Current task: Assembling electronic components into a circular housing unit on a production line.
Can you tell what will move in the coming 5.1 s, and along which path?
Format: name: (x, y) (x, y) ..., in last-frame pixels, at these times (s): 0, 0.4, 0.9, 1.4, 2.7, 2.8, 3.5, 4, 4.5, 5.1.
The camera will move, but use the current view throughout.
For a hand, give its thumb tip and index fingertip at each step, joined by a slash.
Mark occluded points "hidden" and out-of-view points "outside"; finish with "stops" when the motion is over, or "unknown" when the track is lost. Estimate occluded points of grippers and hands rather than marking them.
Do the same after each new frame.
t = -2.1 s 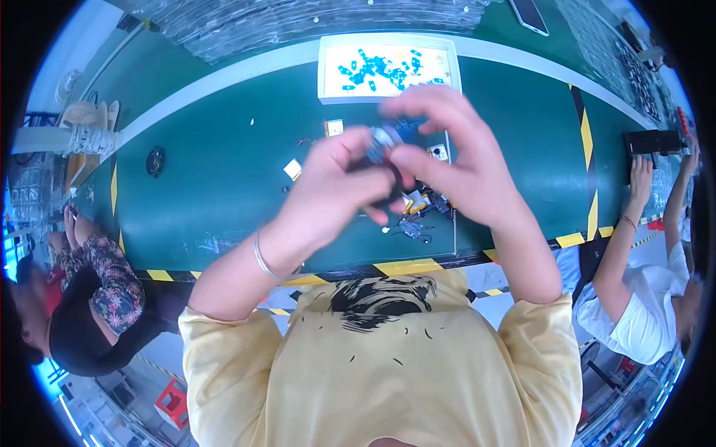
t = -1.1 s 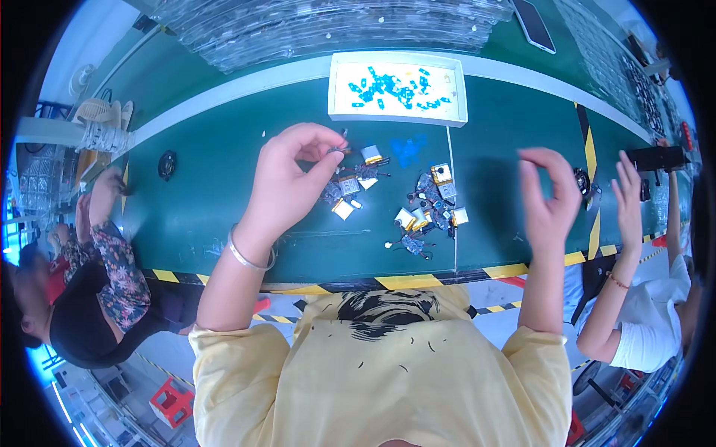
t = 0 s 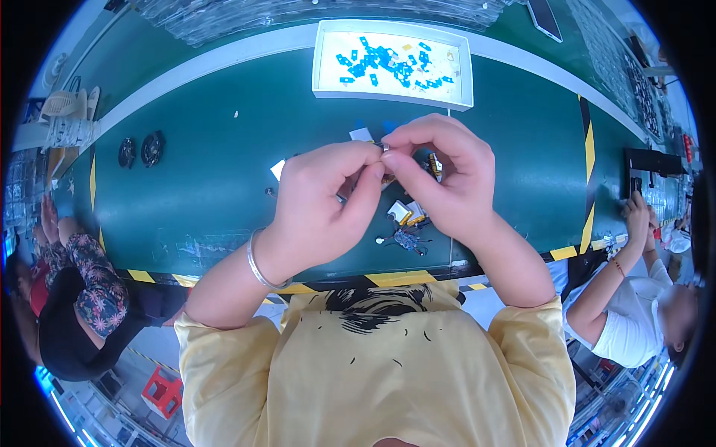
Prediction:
round black watch housing: (152, 149) (152, 149) (152, 149) (152, 149) (389, 146) (389, 146) (380, 153) (360, 154) (369, 162) (379, 187)
circuit board with battery and wires: (392, 174) (389, 185) (391, 184) (393, 151) (443, 157) (441, 158) (427, 168) (414, 139) (412, 141) (386, 125)
left hand: (374, 164)/(384, 165) (377, 173)/(381, 181) (377, 176)/(384, 185) (362, 132)/(386, 110) (393, 146)/(402, 120) (392, 145)/(403, 117) (382, 157)/(398, 125) (373, 138)/(388, 130) (369, 147)/(389, 134) (389, 153)/(404, 154)
right hand: (390, 159)/(391, 143) (399, 166)/(405, 157) (402, 164)/(406, 161) (386, 161)/(392, 131) (428, 145)/(436, 138) (424, 144)/(433, 138) (408, 154)/(415, 146) (403, 150)/(409, 117) (413, 168)/(395, 130) (419, 148)/(410, 124)

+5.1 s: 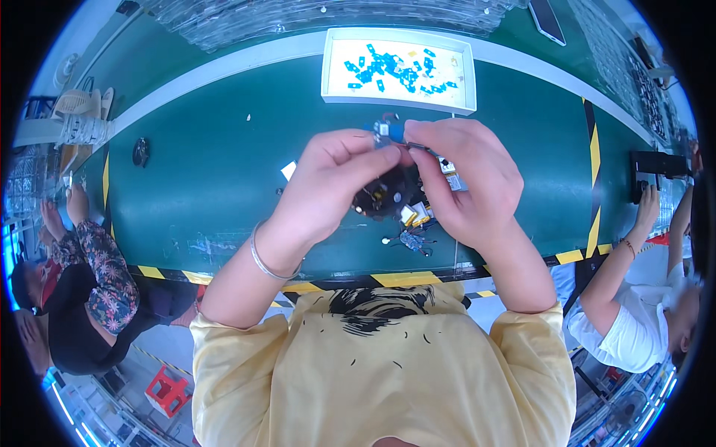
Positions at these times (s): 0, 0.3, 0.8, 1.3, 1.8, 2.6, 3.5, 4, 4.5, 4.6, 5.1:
round black watch housing: (384, 190) (369, 174) (358, 175) (346, 163) (375, 167) (373, 165) (366, 174) (435, 171) (598, 158) (598, 158) hidden
circuit board with battery and wires: (390, 131) (365, 121) (372, 126) (354, 115) (385, 116) (409, 130) (390, 132) (472, 139) hidden hidden hidden
left hand: (394, 158)/(408, 158) (378, 136)/(389, 129) (385, 148)/(385, 146) (372, 127)/(376, 129) (382, 151)/(398, 129) (386, 166)/(400, 126) (367, 141)/(399, 146) (369, 145)/(380, 138) (360, 175)/(363, 156) (356, 171)/(359, 157) (363, 147)/(370, 117)
right hand: (422, 153)/(413, 130) (415, 159)/(405, 136) (441, 132)/(435, 125) (413, 151)/(411, 136) (422, 144)/(425, 133) (408, 150)/(411, 144) (422, 139)/(418, 122) (498, 145)/(499, 139) (594, 153)/(607, 148) (578, 131)/(593, 122) (380, 173)/(360, 151)

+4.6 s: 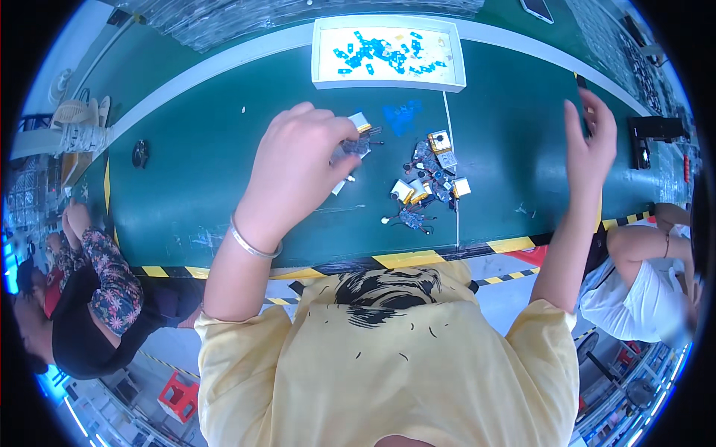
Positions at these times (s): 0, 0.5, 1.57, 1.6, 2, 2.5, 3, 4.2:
round black watch housing: (140, 153) (140, 153) (140, 153) (140, 153) (140, 153) (140, 153) (160, 140) (367, 134)
circuit board with battery and wires: (355, 146) (353, 149) (361, 183) (360, 182) (363, 182) (391, 130) (427, 130) (416, 137)
left hand: (347, 154)/(350, 140) (349, 122)/(354, 94) (381, 138)/(387, 142) (379, 138)/(386, 143) (382, 142)/(389, 145) (353, 155)/(369, 129) (162, 137)/(156, 135) (366, 139)/(383, 112)
right hand: (570, 103)/(584, 93) (368, 147)/(348, 129) (396, 123)/(398, 117) (396, 127)/(400, 120) (453, 70)/(448, 59) (404, 136)/(401, 117) (414, 138)/(414, 126) (399, 135)/(398, 125)

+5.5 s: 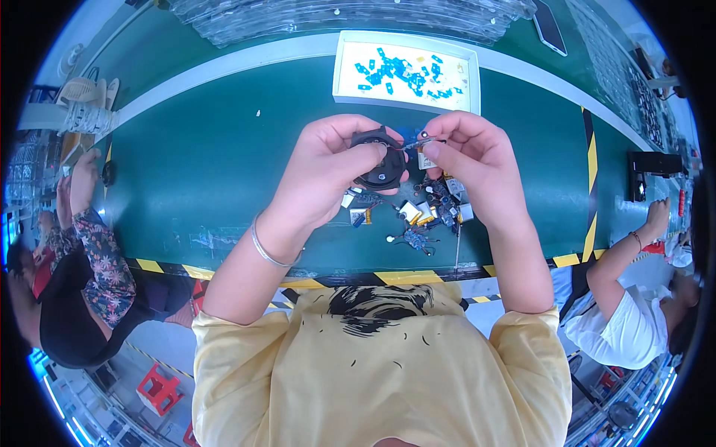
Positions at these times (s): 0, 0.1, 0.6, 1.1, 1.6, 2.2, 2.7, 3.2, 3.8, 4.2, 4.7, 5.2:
round black watch housing: (378, 160) (380, 162) (395, 174) (329, 165) (352, 176) (348, 171) (351, 175) (381, 167) (379, 165) (378, 162) (367, 165) (544, 158)
circuit board with battery and wires: (423, 143) (422, 146) (438, 162) hidden hidden (331, 126) (345, 127) (381, 114) (403, 131) (408, 129) (392, 130) (564, 156)
left hand: (378, 147)/(396, 137) (380, 151)/(397, 142) (404, 176)/(403, 167) (337, 156)/(344, 125) (355, 131)/(364, 117) (351, 141)/(351, 128) (366, 137)/(366, 141) (376, 157)/(392, 122) (380, 158)/(396, 128) (386, 164)/(396, 126) (374, 150)/(386, 136) (418, 379)/(428, 357)
right hand: (426, 149)/(423, 137) (427, 148)/(423, 136) (425, 155)/(422, 127) (373, 170)/(373, 139) (368, 151)/(361, 139) (409, 149)/(411, 144) (393, 163)/(397, 143) (423, 142)/(426, 127) (402, 159)/(404, 143) (403, 154)/(406, 141) (406, 152)/(403, 128) (571, 155)/(575, 150)

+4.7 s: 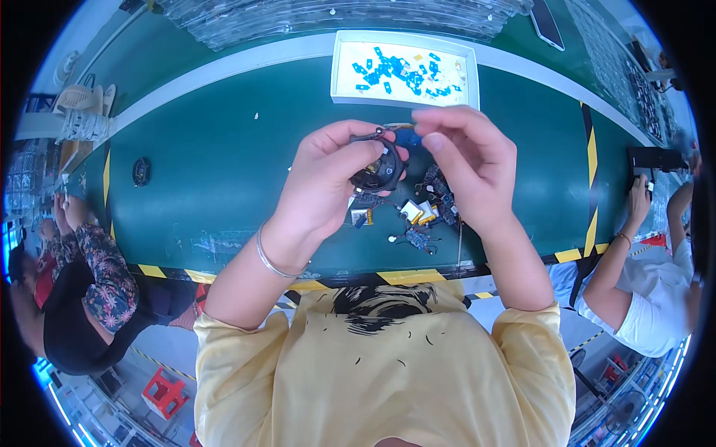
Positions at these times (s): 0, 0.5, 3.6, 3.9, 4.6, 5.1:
round black watch housing: (376, 164) (549, 155) hidden hidden hidden hidden
round black watch housing: (141, 171) (141, 171) (141, 171) (141, 171) (141, 171) (187, 144)
circuit board with battery and wires: (399, 129) (569, 153) hidden hidden hidden hidden
left hand: (382, 149)/(393, 135) (436, 377)/(444, 355) unknown
right hand: (415, 151)/(411, 127) (576, 152)/(579, 147) (602, 187)/(614, 181) (617, 305)/(654, 246) unknown

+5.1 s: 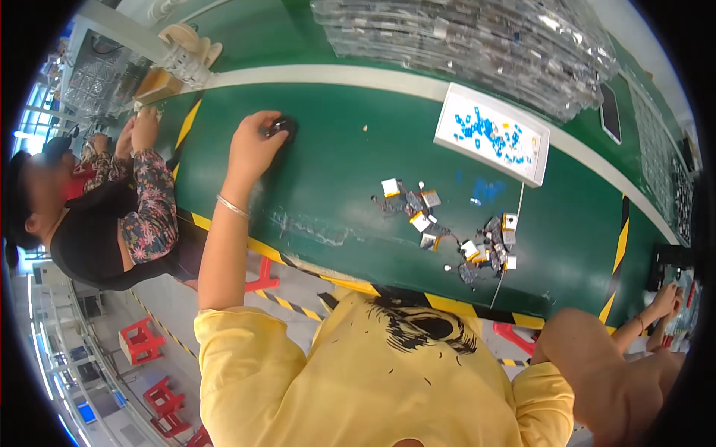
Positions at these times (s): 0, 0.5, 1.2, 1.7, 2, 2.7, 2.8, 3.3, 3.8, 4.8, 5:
round black watch housing: (281, 129) (346, 153) (346, 153) (346, 153) (346, 153) (346, 153) (346, 153) (346, 153) (346, 153) (458, 195) (457, 197)
circuit board with battery and wires: (416, 201) (412, 201) (437, 191) (469, 226) (469, 225) (466, 226) (466, 226) (468, 206) (477, 207) (494, 215) (492, 215)
left hand: (282, 134)/(275, 117) (407, 206)/(407, 191) (426, 188)/(434, 188) (470, 203)/(477, 175) (470, 210)/(471, 215) (465, 220)/(466, 218) (467, 215)/(469, 216) (457, 197)/(475, 190) (459, 199)/(479, 191) (459, 201)/(468, 186) (457, 199)/(471, 187)

